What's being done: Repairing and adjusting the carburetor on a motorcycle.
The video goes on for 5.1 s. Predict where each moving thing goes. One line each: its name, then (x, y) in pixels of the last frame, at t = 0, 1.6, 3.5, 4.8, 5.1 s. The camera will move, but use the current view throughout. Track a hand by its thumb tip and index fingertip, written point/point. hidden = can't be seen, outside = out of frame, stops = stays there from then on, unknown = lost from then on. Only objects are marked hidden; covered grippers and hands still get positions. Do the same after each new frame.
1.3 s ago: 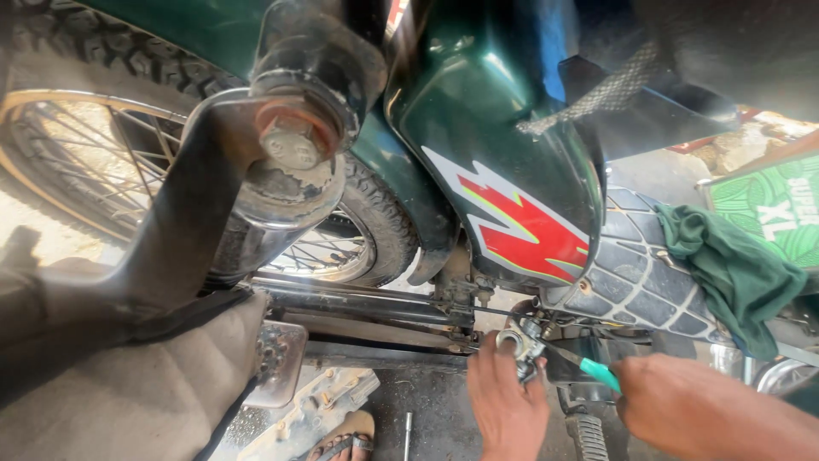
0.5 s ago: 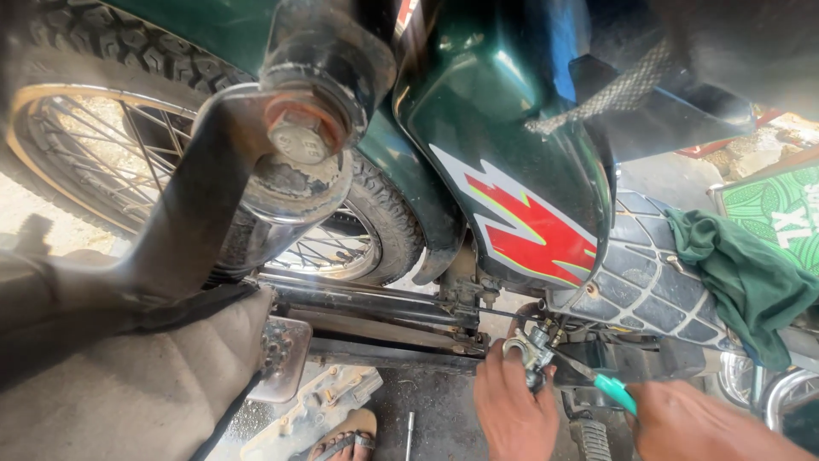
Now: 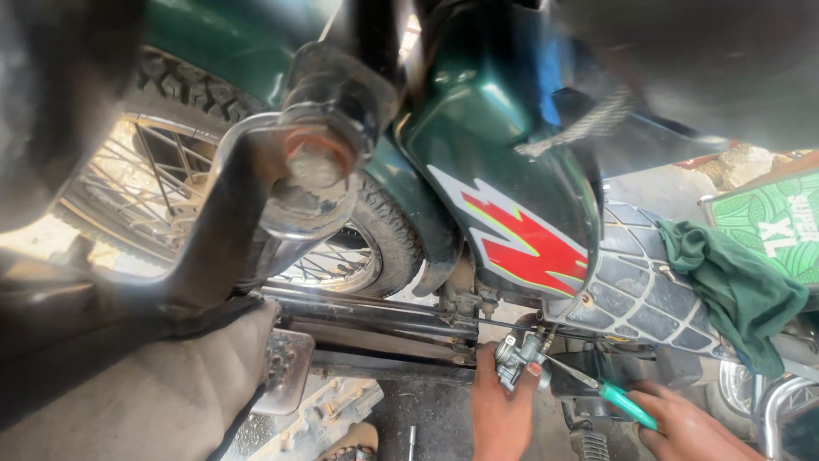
silver metal carburetor: (520, 360) (514, 380) (485, 406) (494, 368) (503, 363)
teal-handled needle-nose pliers: (607, 391) (628, 407) hidden hidden hidden
right hand: (648, 431)/(620, 396) (647, 450)/(615, 426) (506, 401)/(492, 391) (524, 347)/(520, 336) (547, 347)/(539, 333)

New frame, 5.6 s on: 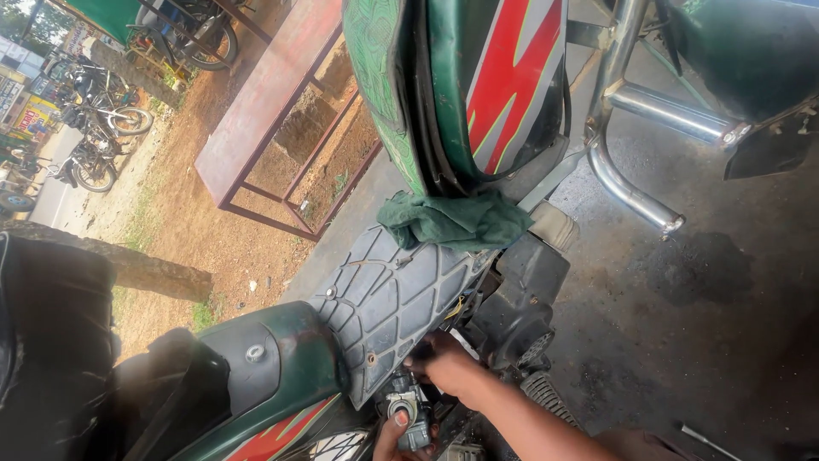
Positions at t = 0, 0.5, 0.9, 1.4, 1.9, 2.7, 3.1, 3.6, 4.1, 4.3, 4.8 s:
silver metal carburetor: (407, 412) (411, 416) (419, 404) (418, 410) (412, 412) (401, 418) (414, 411) (430, 391) (384, 386) (411, 397) (435, 397)
teal-handled needle-nose pliers: hidden hidden hidden (765, 460) (765, 460) (765, 460) (765, 460) (765, 460) (765, 460) (761, 457) outside
left hand: (402, 415)/(414, 401) (399, 413)/(414, 399) (437, 409)/(412, 384) (412, 410)/(418, 392) (409, 416)/(410, 397) (390, 418)/(404, 401) (412, 413)/(408, 397) (435, 395)/(412, 369) (436, 394)/(436, 375) (421, 396)/(425, 381) (425, 394)/(441, 387)
right hand: (409, 365)/(415, 354) (415, 370)/(403, 355) (426, 367)/(424, 348) (422, 368)/(415, 345) (421, 372)/(414, 346) (417, 374)/(403, 361) (410, 374)/(401, 360) (485, 365)/(476, 353) outside outside outside

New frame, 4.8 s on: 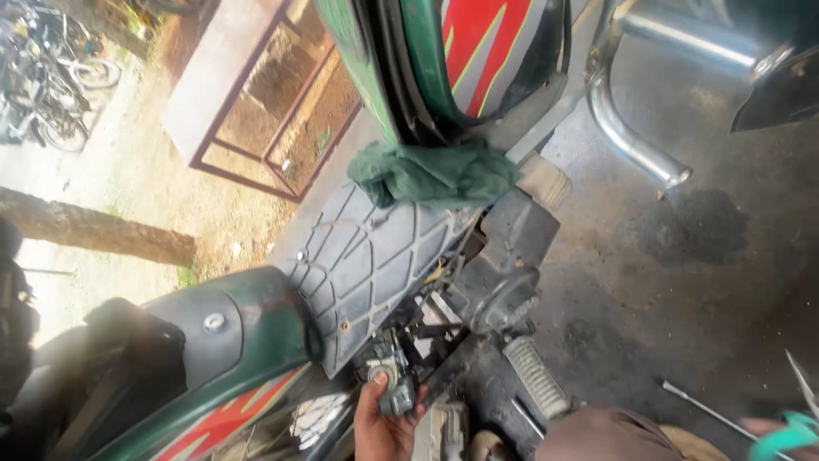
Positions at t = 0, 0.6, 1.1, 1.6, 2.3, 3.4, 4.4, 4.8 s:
silver metal carburetor: (390, 378) (388, 386) (396, 389) (397, 386) (405, 385) (385, 378) stops
teal-handled needle-nose pliers: (796, 425) (439, 342) (407, 364) (347, 382) (316, 383) (343, 377) (332, 391) (349, 392)
left hand: (380, 374)/(398, 367) (377, 392)/(390, 368) (371, 388)/(407, 370) (382, 387)/(403, 365) (388, 381)/(415, 367) (367, 360)/(399, 378) stops
right hand: outside/(749, 434) (500, 354)/(503, 354) (491, 371)/(490, 370) (488, 374)/(481, 374) (470, 365)/(479, 366) (471, 357)/(455, 355) (473, 364)/(462, 359) (480, 366)/(461, 363)

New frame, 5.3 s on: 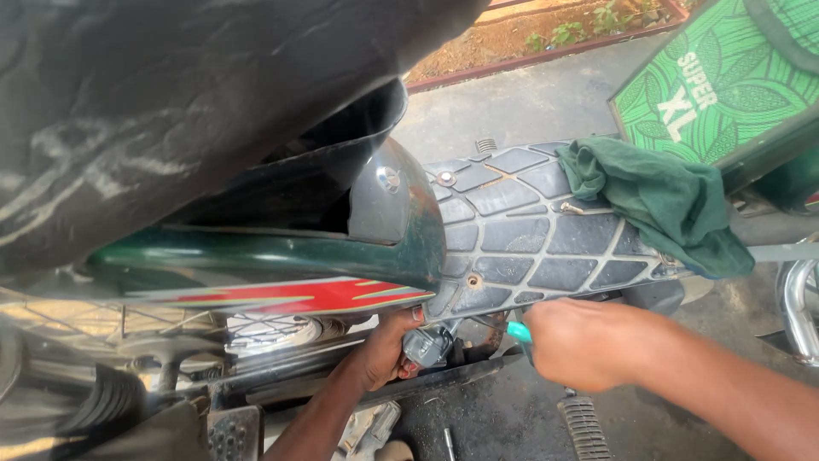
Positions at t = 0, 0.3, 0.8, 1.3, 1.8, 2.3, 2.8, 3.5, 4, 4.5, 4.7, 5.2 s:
teal-handled needle-nose pliers: (514, 330) (520, 349) (502, 360) (504, 362) (513, 359) (510, 363) (521, 363) (497, 357) (510, 364) (514, 365) (503, 364) (502, 363)
right hand: (554, 361)/(566, 367) (542, 388)/(529, 378) (518, 393)/(495, 375) (522, 395)/(511, 391) (536, 397)/(516, 383) (531, 400)/(523, 397) (551, 405)/(522, 389) (510, 392)/(485, 377) (533, 398)/(529, 398) (532, 407)/(504, 386) (524, 407)/(493, 384) (520, 396)/(509, 395)

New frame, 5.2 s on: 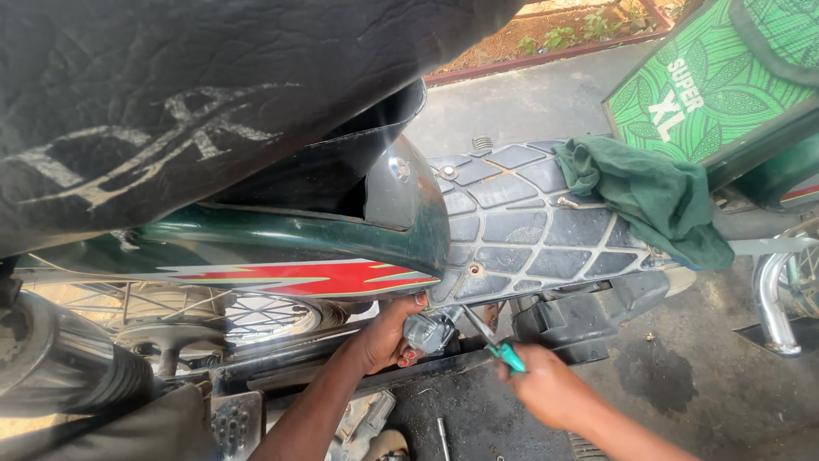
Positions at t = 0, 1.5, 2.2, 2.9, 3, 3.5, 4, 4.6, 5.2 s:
silver metal carburetor: (429, 332) (427, 340) (426, 331) (428, 334) (427, 336) (434, 338) (431, 336) (431, 331) (471, 353)
teal-handled needle-nose pliers: (502, 350) (511, 328) (497, 347) (503, 350) (505, 350) (518, 319) (499, 347) (512, 338) (484, 416)
left hand: (422, 297)/(435, 327) (423, 304)/(436, 333) (421, 299)/(432, 330) (426, 301)/(433, 330) (428, 303)/(436, 328) (437, 309)/(442, 323) (429, 303)/(434, 333) (430, 301)/(439, 330) (488, 374)/(459, 323)
right hand: (520, 381)/(508, 380) (546, 353)/(555, 357) (510, 382)/(485, 363) (517, 373)/(515, 375) (520, 371)/(521, 376) (552, 347)/(555, 350) (519, 375)/(501, 368) (527, 368)/(530, 371) (496, 392)/(490, 362)

